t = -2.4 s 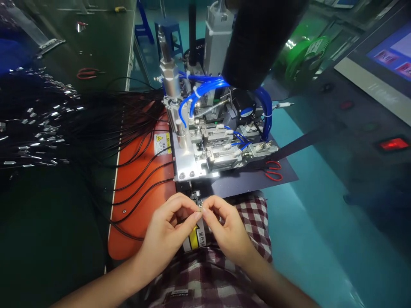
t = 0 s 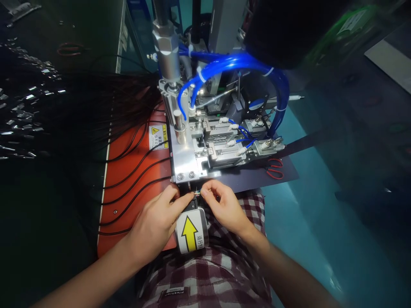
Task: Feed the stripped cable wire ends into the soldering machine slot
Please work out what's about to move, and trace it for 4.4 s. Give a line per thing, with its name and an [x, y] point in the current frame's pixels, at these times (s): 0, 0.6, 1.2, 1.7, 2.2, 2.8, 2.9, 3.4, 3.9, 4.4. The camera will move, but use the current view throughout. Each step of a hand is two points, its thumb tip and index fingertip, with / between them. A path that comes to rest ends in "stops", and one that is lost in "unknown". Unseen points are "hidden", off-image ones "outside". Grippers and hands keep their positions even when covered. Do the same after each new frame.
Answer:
left hand: [182, 204]/[195, 195] [182, 205]/[194, 194] [181, 205]/[192, 197] [183, 206]/[192, 199] [184, 206]/[191, 201] [180, 205]/[191, 198] [180, 205]/[192, 198] [181, 205]/[190, 201] [181, 204]/[192, 199] [174, 211]/[190, 195]

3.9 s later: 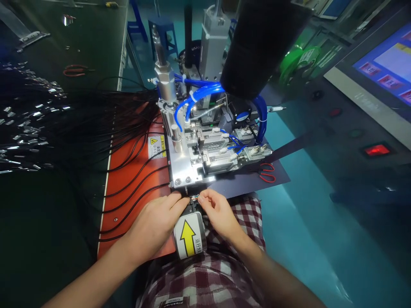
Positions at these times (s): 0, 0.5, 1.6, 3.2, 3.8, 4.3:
black cable with stripped wire ends: [189, 199] [188, 200] [150, 192] stops
black cable with stripped wire ends: hidden hidden hidden hidden [181, 236] [203, 219]
left hand: [180, 209]/[189, 204] [173, 217]/[188, 200] [160, 229]/[166, 208] unknown
right hand: [198, 196]/[200, 204] [198, 192]/[199, 200] [196, 193]/[197, 202] [221, 199]/[224, 212] [201, 219]/[202, 216] [210, 212]/[208, 211]

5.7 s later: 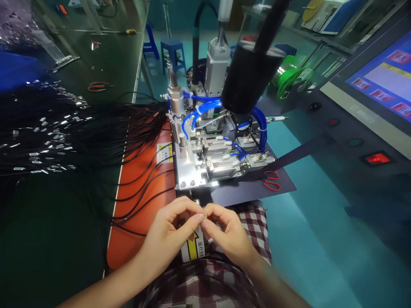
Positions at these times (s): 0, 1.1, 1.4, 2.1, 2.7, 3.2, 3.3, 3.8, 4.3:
black cable with stripped wire ends: [199, 216] [197, 215] [198, 217] [198, 219] [201, 228] [196, 217] stops
left hand: [205, 214]/[206, 218] [201, 212]/[199, 216] [199, 214]/[200, 219] [200, 216]/[200, 222] [203, 225]/[201, 229] [201, 215]/[197, 220] stops
right hand: [200, 219]/[203, 227] [205, 214]/[205, 218] [204, 215]/[206, 216] [202, 221]/[207, 220] [205, 222]/[209, 227] [202, 218]/[203, 219] stops

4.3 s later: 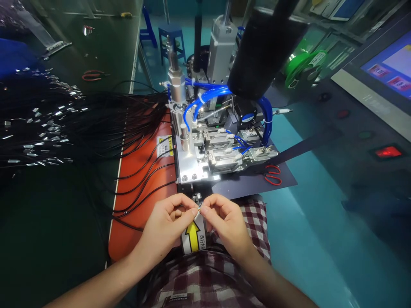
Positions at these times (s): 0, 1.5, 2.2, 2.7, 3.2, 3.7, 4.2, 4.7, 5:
black cable with stripped wire ends: [196, 209] [195, 192] [194, 187] [195, 187] [196, 188] [194, 189] [192, 191] stops
left hand: [201, 208]/[198, 214] [185, 203]/[197, 198] [187, 204]/[198, 196] [187, 203]/[198, 196] [187, 205]/[197, 196] [189, 205]/[198, 197] [187, 205]/[196, 199] stops
right hand: [201, 207]/[204, 214] [202, 193]/[205, 200] [203, 192]/[206, 198] [204, 193]/[207, 198] [207, 192]/[207, 194] [207, 190]/[207, 195] [204, 192]/[204, 198] [202, 198]/[204, 206] [204, 195]/[205, 204]

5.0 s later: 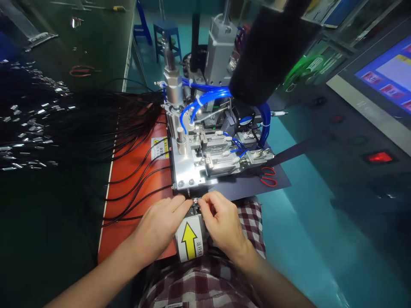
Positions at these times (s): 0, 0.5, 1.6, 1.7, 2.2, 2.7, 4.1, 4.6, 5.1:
black cable with stripped wire ends: [192, 202] [193, 200] [192, 202] [157, 191] stops
left hand: [183, 209]/[193, 205] [177, 216]/[192, 203] [176, 216]/[189, 204] [164, 224]/[176, 206] [163, 236]/[165, 210] outside [202, 219]/[203, 211] [202, 220]/[200, 227] [203, 222]/[197, 228]
right hand: [201, 200]/[202, 210] [201, 194]/[202, 203] [199, 194]/[201, 202] [199, 194]/[200, 203] [216, 191]/[209, 202] [223, 199]/[220, 210] [212, 206]/[208, 214] [203, 215]/[205, 223] [207, 208]/[208, 216]

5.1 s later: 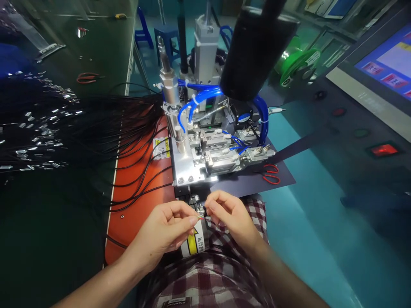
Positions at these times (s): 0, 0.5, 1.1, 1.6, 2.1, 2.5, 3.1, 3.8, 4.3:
left hand: [201, 217]/[196, 223] [199, 213]/[195, 222] [196, 210]/[193, 218] [196, 213]/[194, 221] [200, 213]/[197, 219] [201, 214]/[198, 218] [199, 214]/[195, 220] [203, 217]/[198, 222] [202, 217]/[198, 222]
right hand: [205, 204]/[207, 211] [199, 216]/[203, 219] [199, 216]/[198, 220] [200, 210]/[200, 214] [203, 210]/[203, 213] [203, 210]/[204, 215] [202, 214]/[203, 222] [203, 218]/[203, 221] [205, 215]/[204, 218]

